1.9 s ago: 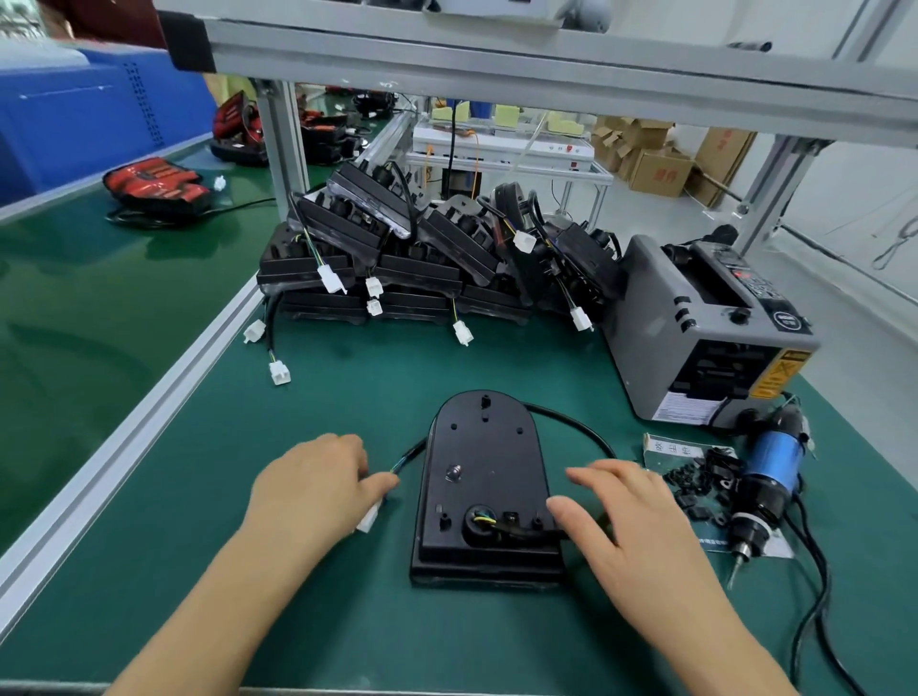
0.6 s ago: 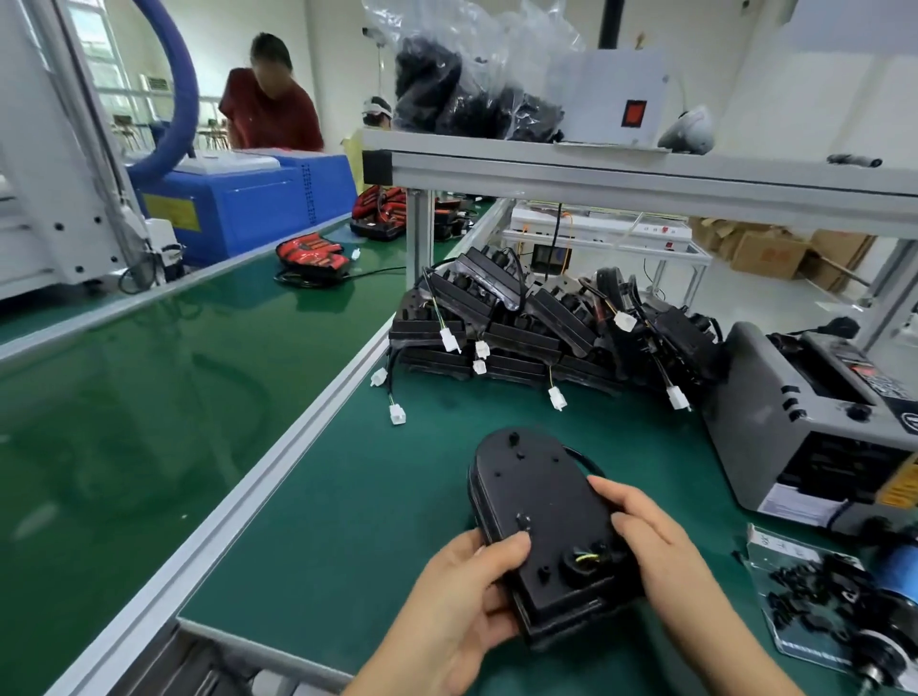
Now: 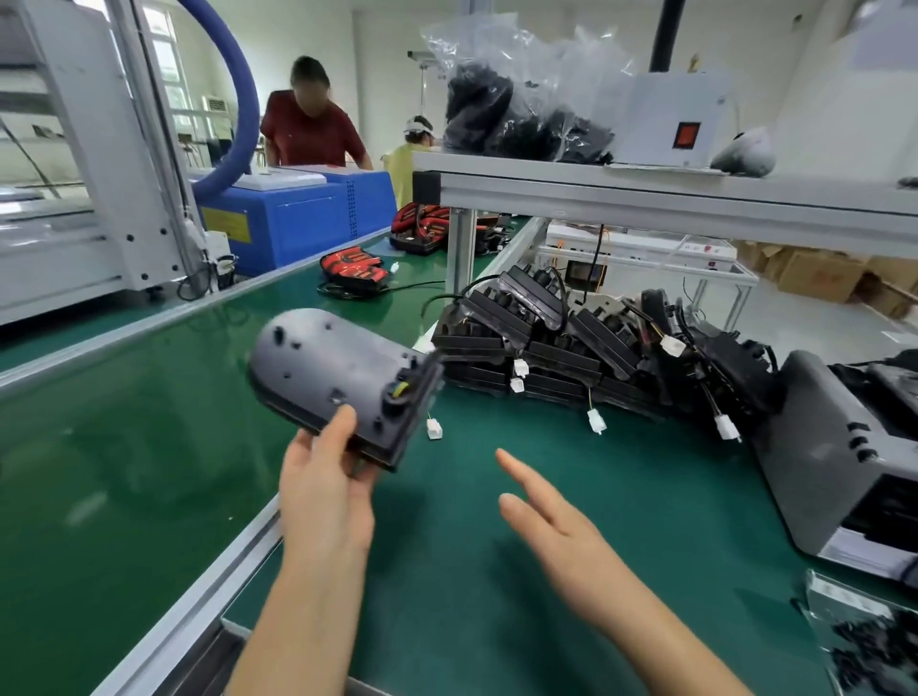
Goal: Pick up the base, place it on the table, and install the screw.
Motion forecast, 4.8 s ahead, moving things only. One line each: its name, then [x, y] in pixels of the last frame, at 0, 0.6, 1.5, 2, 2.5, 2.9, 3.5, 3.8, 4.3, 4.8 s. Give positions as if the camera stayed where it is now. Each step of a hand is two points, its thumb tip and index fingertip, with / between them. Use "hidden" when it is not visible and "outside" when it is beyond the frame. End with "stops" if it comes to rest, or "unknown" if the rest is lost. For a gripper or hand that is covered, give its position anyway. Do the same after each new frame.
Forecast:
black plastic base with cable: [344, 385] [235, 460] [227, 474] [290, 470] stops
black plastic base with cable: [737, 373] [737, 373] [737, 373] [737, 373] [731, 355] [736, 329] [651, 484] [611, 550] [599, 576] [615, 579]
left hand: [353, 412]/[339, 409] [227, 459]/[222, 473] [215, 458]/[167, 499] [594, 396]/[593, 406] [599, 443]/[598, 454] [591, 432]/[596, 442] [560, 433]/[564, 457] [572, 503]/[584, 514] [556, 533]/[580, 517] [611, 638]/[629, 587]
right hand: [499, 497]/[495, 448] [529, 528]/[523, 484] [610, 551]/[604, 511] [713, 392]/[755, 343] [732, 363]/[730, 331] [743, 342]/[755, 307] [665, 549]/[657, 472] [617, 628]/[587, 555] [573, 671]/[583, 577] [684, 651]/[667, 621]

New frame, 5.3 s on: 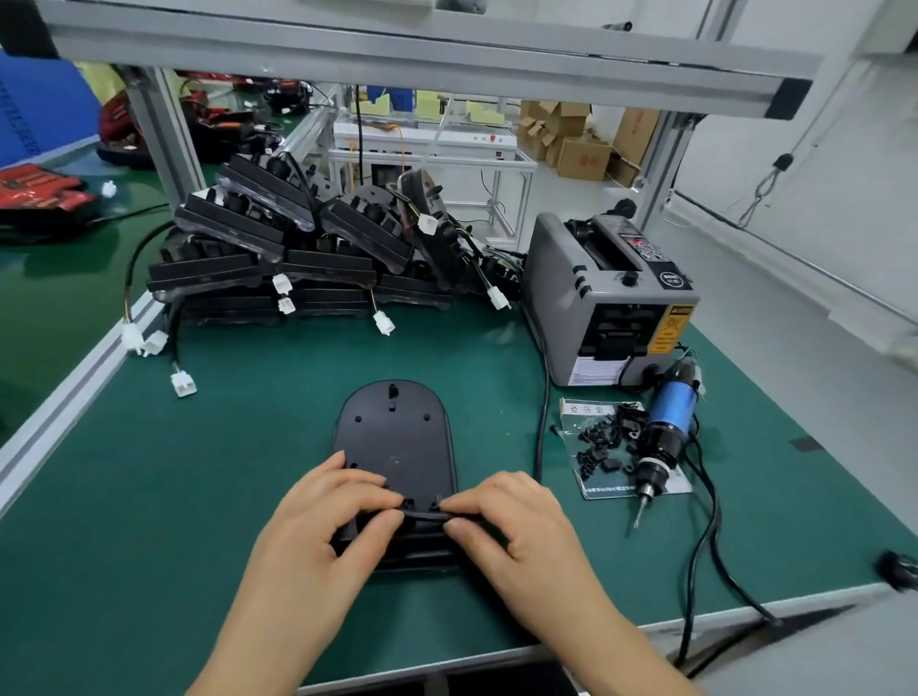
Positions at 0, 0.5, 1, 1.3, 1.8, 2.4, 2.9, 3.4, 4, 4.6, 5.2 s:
small black cable clamp: hidden hidden [597, 448] [554, 446] [421, 502] [416, 496] [423, 505] [414, 516] [408, 508] stops
left hand: [395, 522]/[407, 516] [401, 526]/[414, 524] [401, 524]/[411, 525] [402, 521]/[412, 517] [408, 511]/[406, 507] [406, 496]/[396, 496] [411, 495]/[411, 511] [396, 520]/[396, 512] [396, 511]/[396, 516] [400, 513]/[399, 519] [412, 499]/[401, 522]
right hand: [445, 519]/[437, 506] [607, 448]/[603, 442] [610, 448]/[591, 434] [551, 452]/[538, 442] [412, 519]/[418, 498] [419, 499]/[421, 493] [418, 516]/[418, 500] [422, 525]/[423, 514] [412, 512]/[429, 512] [406, 513]/[428, 505] [399, 519]/[416, 512]

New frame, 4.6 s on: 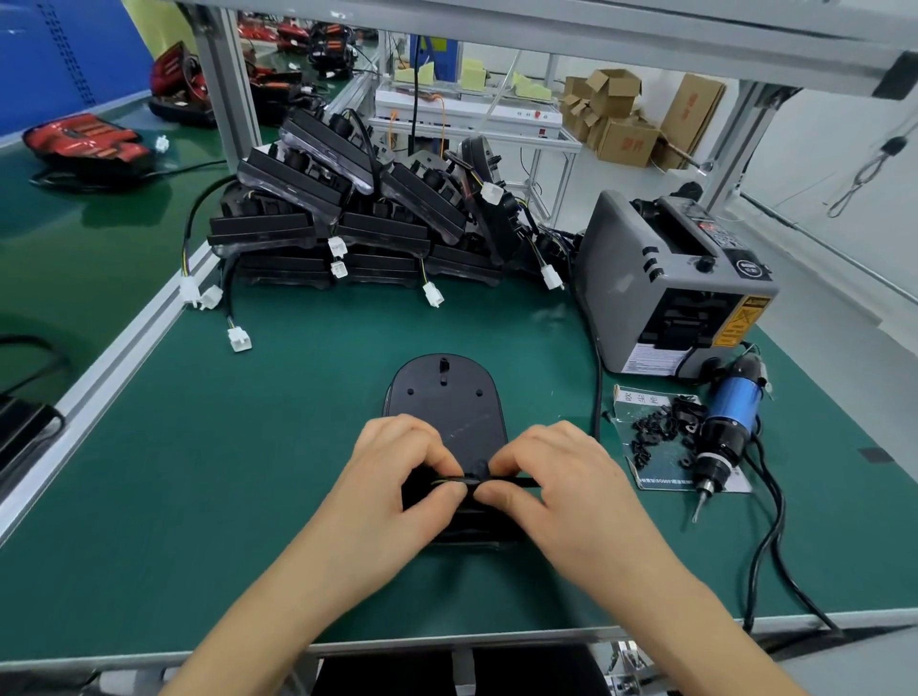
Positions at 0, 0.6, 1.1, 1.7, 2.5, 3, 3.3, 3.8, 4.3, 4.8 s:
small black screw: hidden hidden [628, 447] [623, 416] [468, 461] [476, 466] [474, 469] [472, 472] [471, 475] [474, 481]
left hand: [462, 483]/[463, 488] [473, 470]/[463, 492] [471, 465]/[455, 489] [470, 467]/[459, 493] [464, 468]/[470, 493] [463, 465]/[470, 492] [461, 468]/[467, 492] [460, 473]/[466, 494] [458, 489]/[471, 484] [459, 500]/[455, 483]
right hand: [468, 483]/[488, 477] [465, 488]/[476, 483] [628, 432]/[624, 437] [625, 407]/[627, 411] [473, 464]/[460, 454] [478, 466]/[485, 466] [474, 471]/[487, 477] [463, 484]/[476, 475] [468, 470]/[480, 474] [470, 480]/[484, 488]

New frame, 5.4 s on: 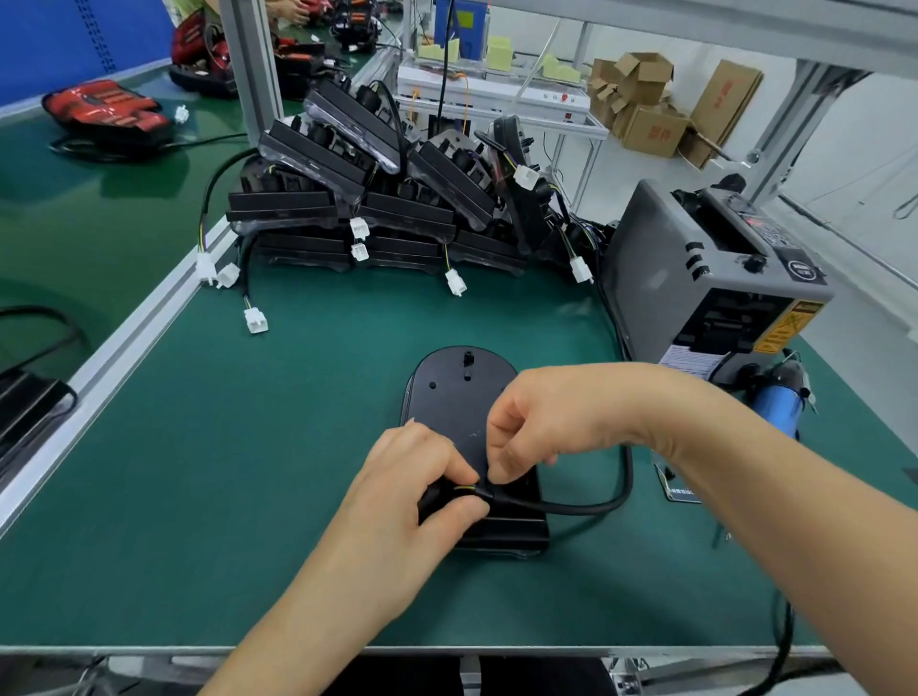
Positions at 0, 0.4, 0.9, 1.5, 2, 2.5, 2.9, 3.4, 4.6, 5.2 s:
blue and black electric screwdriver: [776, 413] [776, 413] [776, 413] [776, 413] [776, 413] [776, 413] [783, 436] [784, 430] [779, 358] [736, 368]
right hand: [480, 473]/[491, 471] [481, 474]/[488, 470] [483, 472]/[492, 464] [475, 475]/[495, 461] [481, 474]/[499, 467] [655, 368]/[674, 389] [764, 395]/[805, 424] [740, 421]/[791, 428] [816, 264]/[705, 299] [717, 279]/[665, 311]

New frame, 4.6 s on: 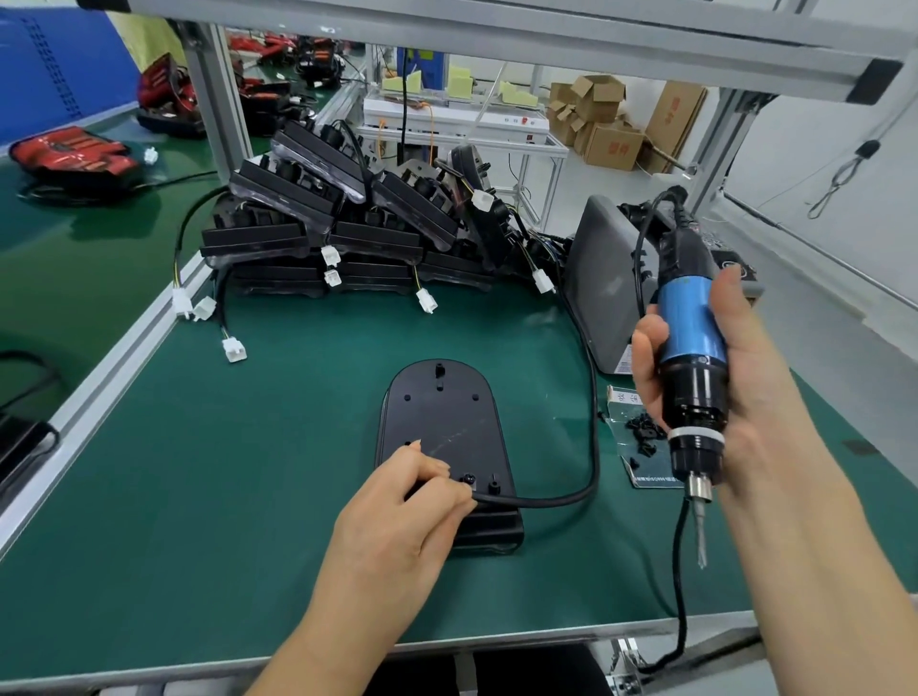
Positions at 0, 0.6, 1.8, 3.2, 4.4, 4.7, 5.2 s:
blue and black electric screwdriver: [691, 344] [654, 355] [523, 280] [478, 290] [796, 392] [770, 409] [764, 413]
left hand: [456, 489]/[452, 496] [457, 490]/[453, 497] [457, 490]/[453, 492] [458, 490]/[453, 495] [467, 495]/[468, 478] stops
right hand: [724, 263]/[643, 300] [645, 282]/[610, 312] [530, 226]/[498, 240] [458, 244]/[439, 245] [753, 356]/[772, 380] [723, 375]/[764, 401] [713, 379]/[765, 400]

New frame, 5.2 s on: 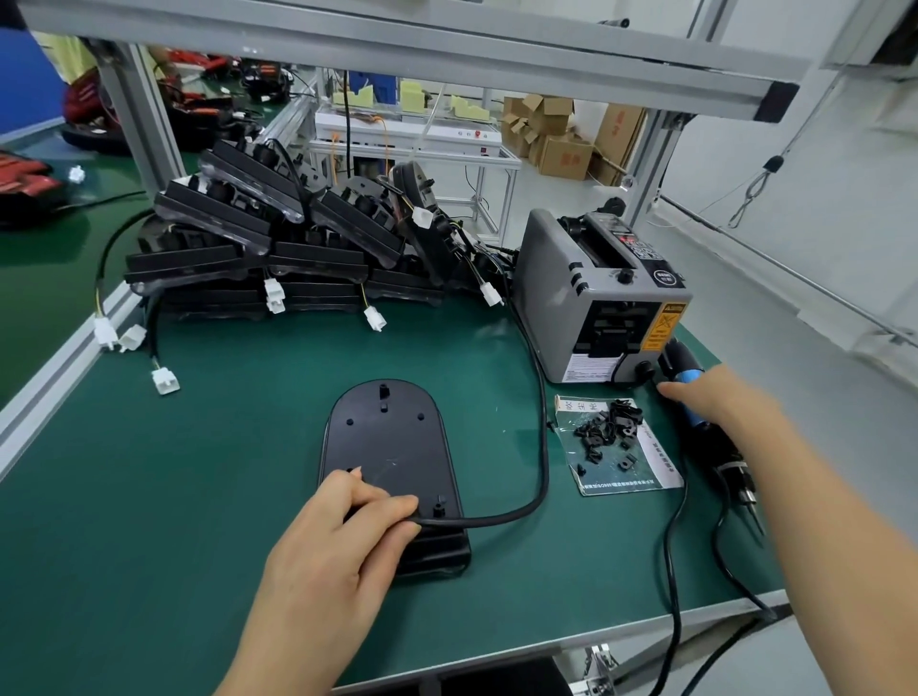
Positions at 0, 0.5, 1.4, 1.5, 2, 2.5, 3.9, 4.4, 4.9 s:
small piece of clear tape: hidden hidden [621, 324] [621, 325] [616, 325] [385, 412] [350, 469] [351, 470] hidden
left hand: [405, 519]/[412, 498] [406, 520]/[412, 500] [405, 520]/[413, 500] [405, 521]/[413, 501] [406, 524]/[413, 502] [309, 448]/[334, 443] [324, 459]/[328, 423] [341, 460]/[336, 438] [289, 518]/[351, 475]
right hand: [655, 383]/[703, 400] [662, 371]/[691, 369] [620, 325]/[634, 334] [622, 326]/[640, 334] [624, 324]/[628, 332] [387, 410]/[400, 410] [353, 456]/[363, 461] [351, 459]/[356, 457] [413, 435]/[374, 444]

